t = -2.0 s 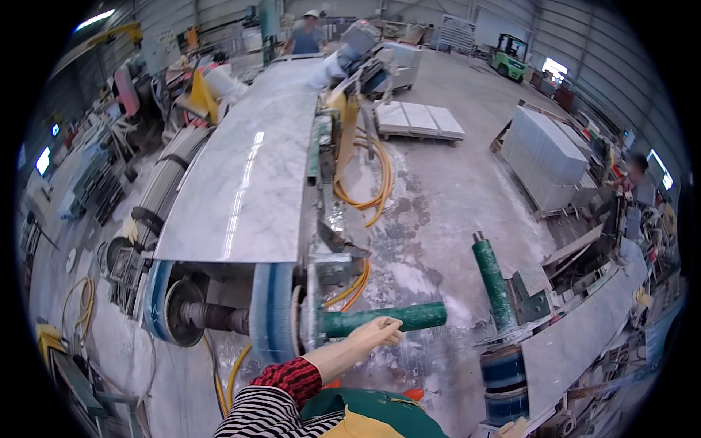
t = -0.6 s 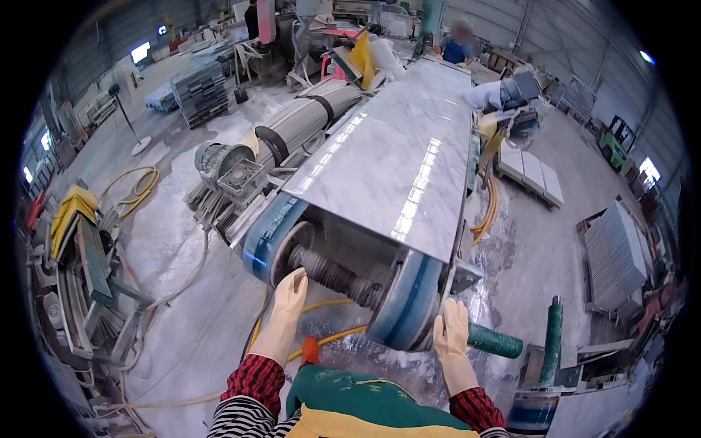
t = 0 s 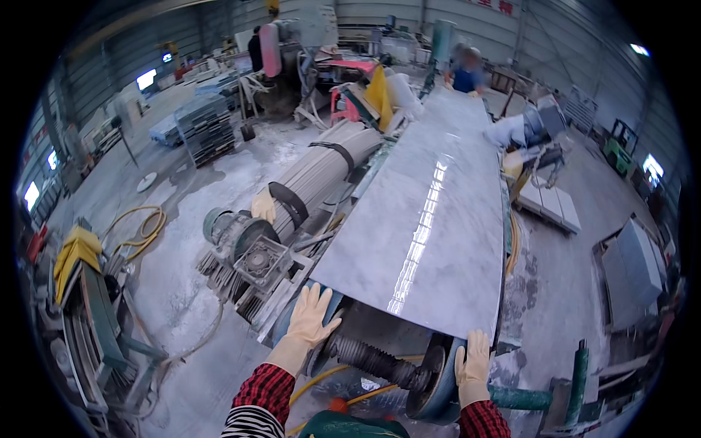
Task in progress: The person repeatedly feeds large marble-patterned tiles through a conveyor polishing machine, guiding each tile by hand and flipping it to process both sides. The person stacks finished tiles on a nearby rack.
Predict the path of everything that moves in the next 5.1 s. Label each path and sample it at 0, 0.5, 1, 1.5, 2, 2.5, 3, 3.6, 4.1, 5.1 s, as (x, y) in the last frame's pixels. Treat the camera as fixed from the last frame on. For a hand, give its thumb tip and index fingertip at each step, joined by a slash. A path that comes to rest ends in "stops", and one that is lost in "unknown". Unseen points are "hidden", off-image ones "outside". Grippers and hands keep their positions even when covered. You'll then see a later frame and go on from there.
white marble-patterned tile: (411, 278) (413, 282) (413, 278) (411, 284) (410, 286) (408, 288) (409, 290) (408, 292) stops
left hand: (338, 321)/(326, 289) (349, 308)/(344, 279) (349, 309)/(345, 279) (344, 311)/(343, 282) (343, 312)/(342, 283) (342, 313)/(340, 285) stops

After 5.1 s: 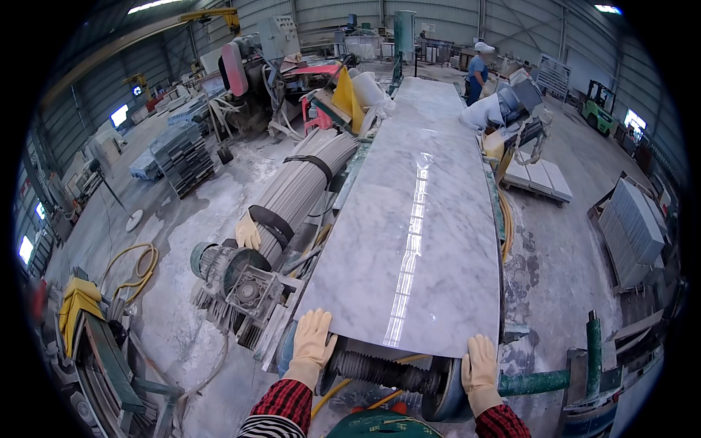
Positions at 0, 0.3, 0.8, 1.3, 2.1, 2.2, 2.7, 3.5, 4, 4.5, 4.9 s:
white marble-patterned tile: (402, 302) (401, 303) (400, 306) (400, 309) (400, 312) (401, 312) (403, 322) (404, 316) (439, 300) (426, 297) (426, 300)
left hand: (334, 337)/(328, 314) (333, 338)/(328, 315) (334, 340)/(327, 318) (336, 344)/(335, 325) (334, 347)/(333, 328) (334, 347)/(332, 328) (331, 348)/(328, 329) (366, 345)/(392, 323) (402, 329)/(413, 308) (366, 323)/(406, 301) (363, 320)/(404, 300)
right hand: (467, 356)/(473, 342) (467, 358)/(472, 344) (467, 360)/(472, 345) (466, 363)/(471, 347) (465, 367)/(472, 351) (465, 367)/(471, 351) (462, 369)/(471, 352) (432, 403)/(436, 396) (429, 403)/(430, 397) (429, 406)/(429, 399) (426, 409)/(427, 396)

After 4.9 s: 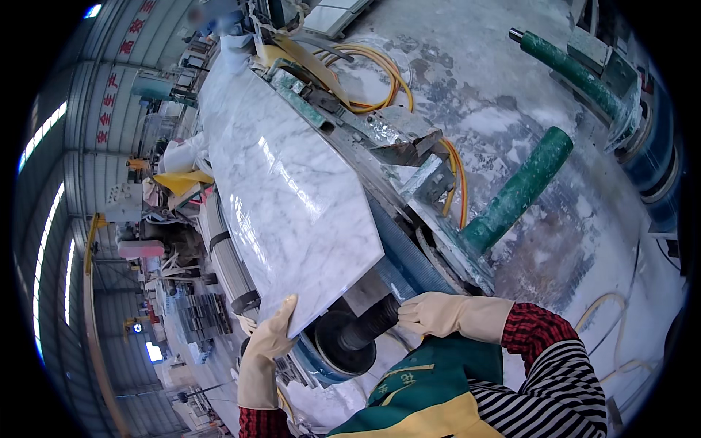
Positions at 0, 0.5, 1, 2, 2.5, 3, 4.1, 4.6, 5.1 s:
white marble-patterned tile: (318, 263) (324, 261) (304, 292) (329, 236) (329, 235) (322, 304) (390, 303) (506, 250) (633, 219)
left hand: (294, 332)/(293, 295) (299, 331)/(297, 296) (313, 335)/(301, 314) (337, 354)/(333, 351) (328, 363)/(311, 350) (316, 357)/(331, 350) (311, 319)/(307, 319) (400, 265)/(394, 271) (591, 194)/(570, 201)
right hand: (420, 332)/(406, 324) (332, 339)/(327, 323) (326, 316)/(328, 304) (363, 251)/(375, 238) (364, 245)/(373, 234) (396, 296)/(398, 300) (417, 342)/(418, 334) (546, 289)/(541, 283) (662, 236)/(657, 232)

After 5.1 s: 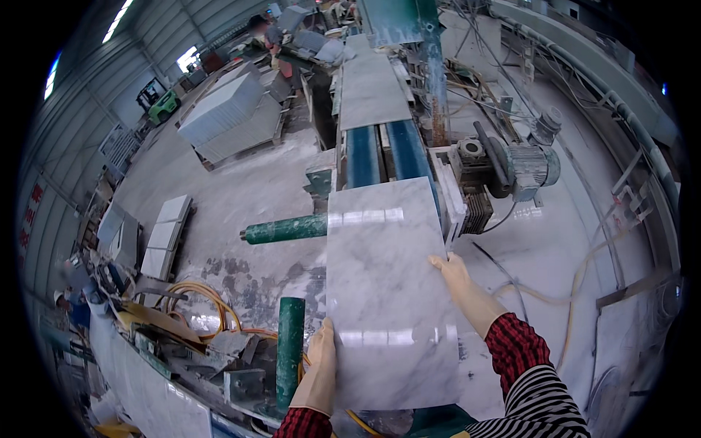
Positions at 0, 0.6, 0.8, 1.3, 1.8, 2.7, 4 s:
white marble-patterned tile: (388, 287) (390, 278) (396, 276) (381, 255) (384, 204) (381, 173) (385, 174)
left hand: (326, 319)/(330, 331) (334, 309)/(339, 318) (342, 329)/(355, 335) (338, 336)/(352, 329) (340, 272)/(350, 270) (350, 243)/(358, 241) (346, 233)/(358, 240)
right hand: (429, 259)/(431, 257) (451, 366)/(450, 360) (460, 356)/(464, 357) (465, 321)/(467, 327) (454, 289)/(454, 267) (434, 214)/(447, 235) (436, 220)/(442, 236)

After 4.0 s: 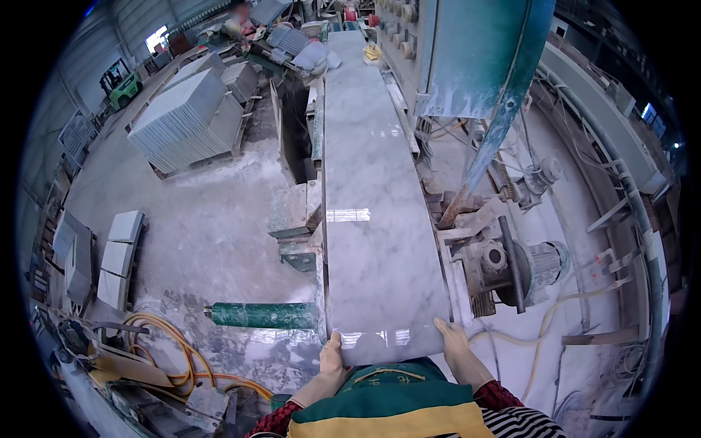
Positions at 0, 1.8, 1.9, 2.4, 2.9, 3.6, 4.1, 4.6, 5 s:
white marble-patterned tile: (383, 263) (381, 273) (380, 271) (379, 272) (374, 282) (352, 273) stops
left hand: (335, 331)/(347, 334) (285, 359)/(294, 359) (282, 361)/(292, 361) (282, 367)/(293, 366) (257, 373)/(267, 363) outside outside outside outside
right hand: (436, 320)/(437, 325) (433, 305)/(426, 296) (435, 302)/(427, 294) (458, 300)/(453, 288) (449, 315)/(443, 305) (460, 389)/(455, 382) (384, 430)/(375, 425) outside outside

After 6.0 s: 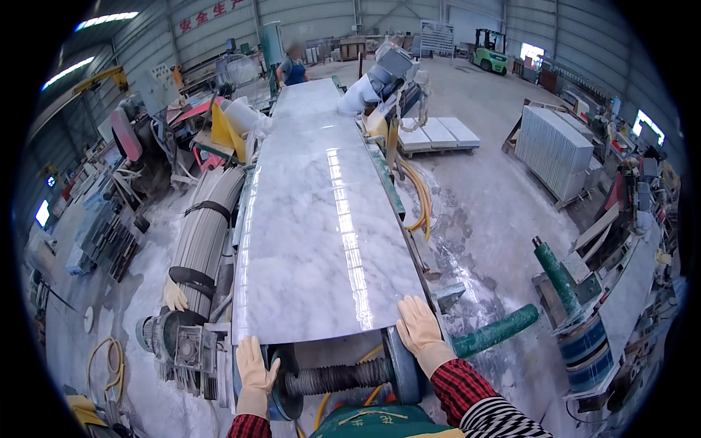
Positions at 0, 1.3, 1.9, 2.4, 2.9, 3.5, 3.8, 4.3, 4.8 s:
left hand: (278, 363)/(253, 339) (278, 353)/(265, 330) (279, 353)/(267, 331) (281, 355)/(266, 333) (285, 358)/(268, 337) (284, 360)/(269, 340) stops
right hand: (400, 321)/(403, 303) (406, 328)/(408, 310) (411, 328)/(410, 312) (410, 330)/(410, 312) (411, 331)/(411, 315) (411, 334)/(411, 318) stops

